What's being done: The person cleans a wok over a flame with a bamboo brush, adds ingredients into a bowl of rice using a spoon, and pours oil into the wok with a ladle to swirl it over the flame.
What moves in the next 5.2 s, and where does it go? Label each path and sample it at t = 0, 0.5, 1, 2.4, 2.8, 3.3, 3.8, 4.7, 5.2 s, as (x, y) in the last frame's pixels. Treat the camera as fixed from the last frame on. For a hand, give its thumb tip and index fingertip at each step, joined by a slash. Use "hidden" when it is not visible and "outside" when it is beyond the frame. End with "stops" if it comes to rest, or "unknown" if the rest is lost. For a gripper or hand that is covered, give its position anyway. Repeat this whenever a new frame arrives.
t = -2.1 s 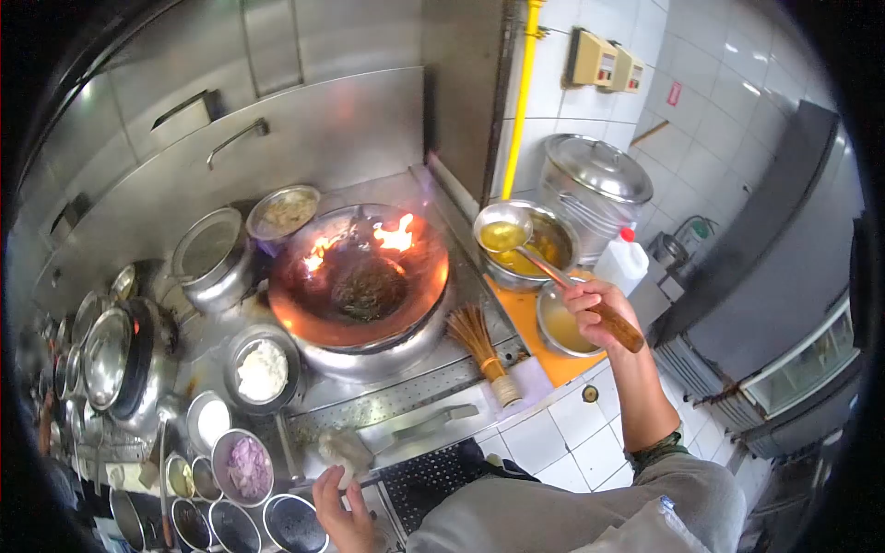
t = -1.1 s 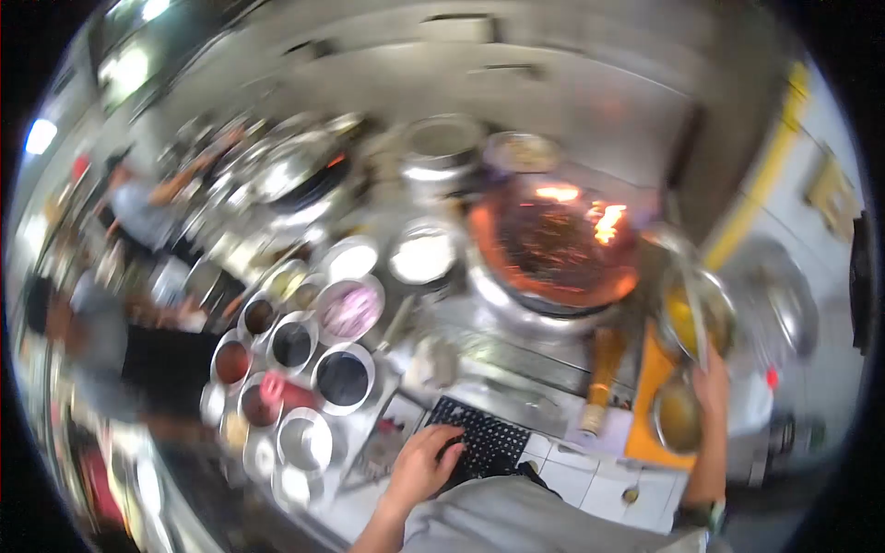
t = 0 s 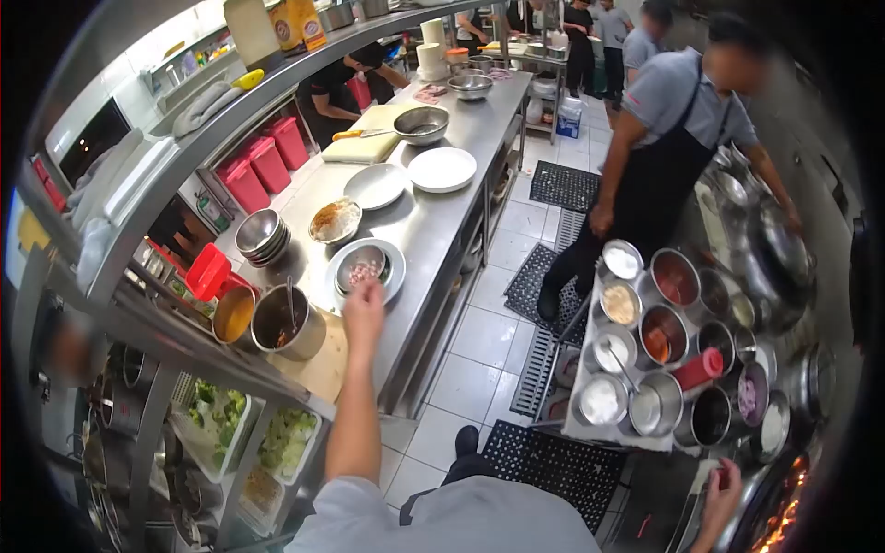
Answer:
steel bowl of rice with orange spice: (335, 221) (337, 227) (326, 204) (530, 339) (531, 330) (562, 329) (552, 336) (564, 347) (532, 345)
small metal seasoning spoon: (621, 366) (621, 366) (622, 366) (628, 319) (645, 322) (642, 327) (622, 365) (655, 307) (627, 267)
left hand: (379, 287)/(377, 283) (326, 244)/(324, 246) (308, 224)/(311, 226) (492, 351)/(491, 350) (497, 344)/(494, 345) (527, 339)/(523, 341) (516, 345)/(514, 347) (526, 353)/(523, 355) (493, 358)/(489, 361)
right hand: (715, 474)/(723, 460) (661, 438)/(670, 430) (636, 392)/(650, 394) (656, 325)/(654, 327) (679, 332)/(676, 334) (680, 337)/(678, 339) (654, 373)/(652, 375) (685, 320)/(683, 322) (651, 268)/(651, 270)

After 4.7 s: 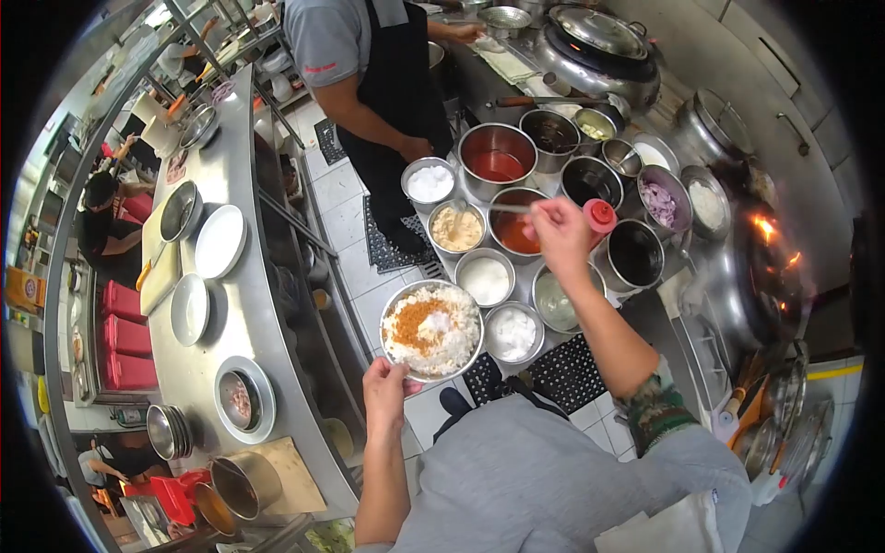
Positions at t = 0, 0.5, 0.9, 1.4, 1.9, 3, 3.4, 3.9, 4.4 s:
steel bowl of rice with orange spice: (431, 330) (401, 355) (391, 340) (400, 303) (409, 343) (634, 296) (677, 196) (667, 195) (662, 196)
small metal seasoning spoon: (495, 207) (440, 180) (450, 179) (470, 215) (507, 279) hidden hidden hidden (507, 290)
left hand: (405, 364)/(403, 369) (381, 396)/(381, 401) (372, 382)/(372, 384) (381, 339)/(382, 341) (384, 375)/(382, 381) (584, 312)/(582, 308) (655, 201)/(650, 193) (643, 202)/(640, 199) (638, 202)/(629, 202)
right hand: (536, 208)/(535, 211) (462, 171)/(464, 171) (486, 169)/(486, 172) (526, 207)/(525, 209) (541, 278)/(540, 279) (627, 373)/(622, 365) (677, 382)/(673, 376) (676, 368)/(674, 362) (655, 358)/(652, 351)

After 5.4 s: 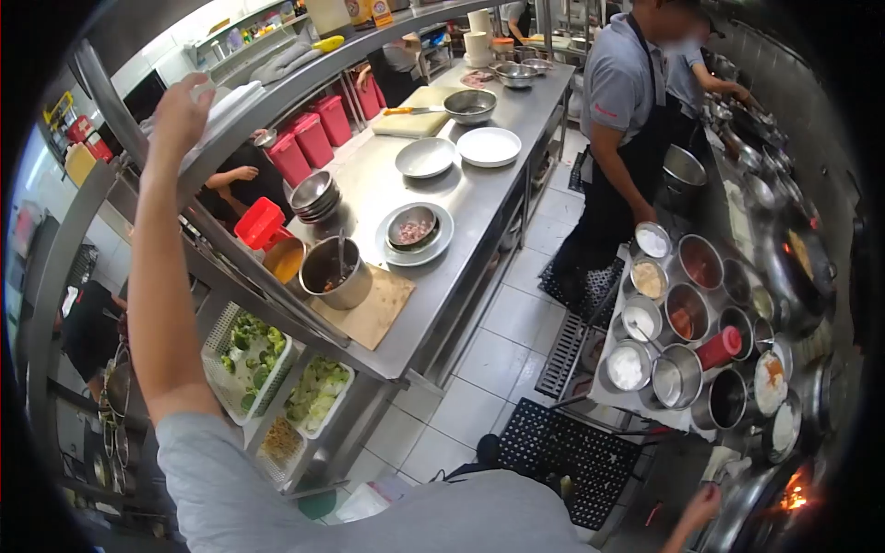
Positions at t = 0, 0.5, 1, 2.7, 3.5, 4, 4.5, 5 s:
left hand: (206, 88)/(200, 77) (233, 90)/(222, 109) (264, 88)/(234, 85) unknown
right hand: (709, 487)/(715, 485) (715, 520)/(716, 523) (717, 518)/(715, 522) unknown

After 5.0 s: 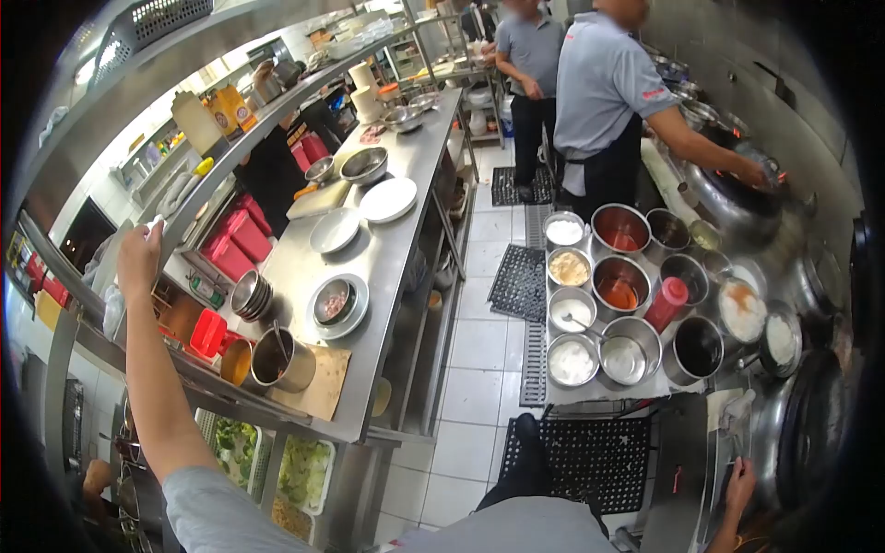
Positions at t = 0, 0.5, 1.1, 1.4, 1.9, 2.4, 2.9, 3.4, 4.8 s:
right hand: (741, 459)/(741, 468) (742, 460)/(743, 465) (741, 459)/(742, 464) (742, 458)/(742, 464) (741, 459)/(741, 466) (741, 459)/(741, 466) (741, 458)/(741, 464) (741, 458)/(741, 465) (358, 287)/(359, 270)

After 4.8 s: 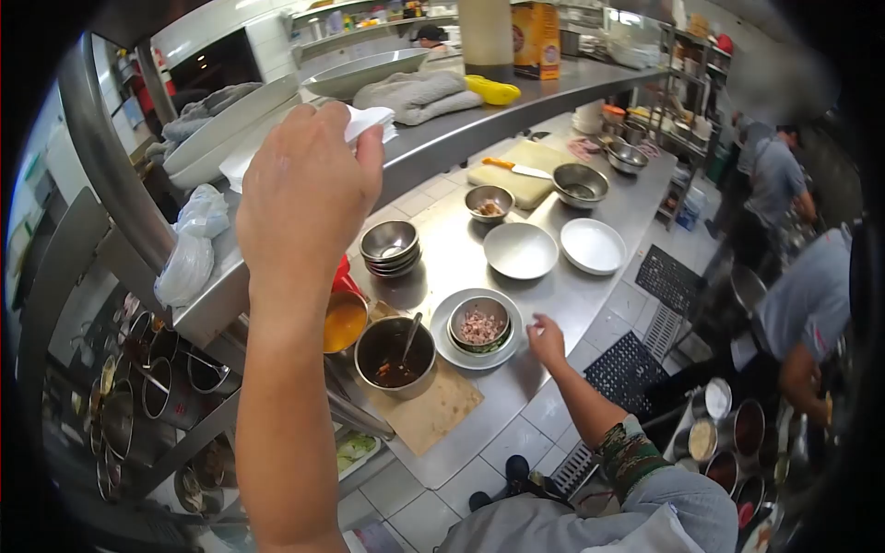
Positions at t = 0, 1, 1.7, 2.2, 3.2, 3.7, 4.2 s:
left hand: (370, 131)/(338, 125) (362, 130)/(330, 127) (360, 140)/(336, 139) (379, 138)/(353, 125) (534, 506)/(527, 472) outside (484, 541)/(481, 536)
right hand: (527, 329)/(537, 310) (526, 320)/(531, 307) (510, 402)/(506, 387) (528, 513)/(534, 503) outside outside outside

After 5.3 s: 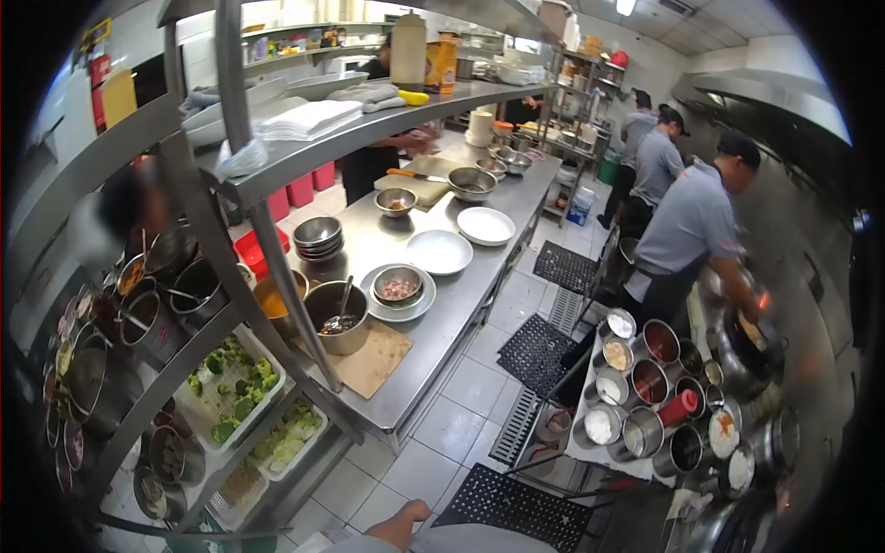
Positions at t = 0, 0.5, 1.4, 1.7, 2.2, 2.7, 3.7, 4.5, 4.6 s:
left hand: (432, 514)/(424, 514) (405, 492)/(402, 493) (593, 544)/(587, 540) (586, 552)/(584, 552) outside outside outside (553, 505)/(548, 505) (554, 506)/(551, 506)

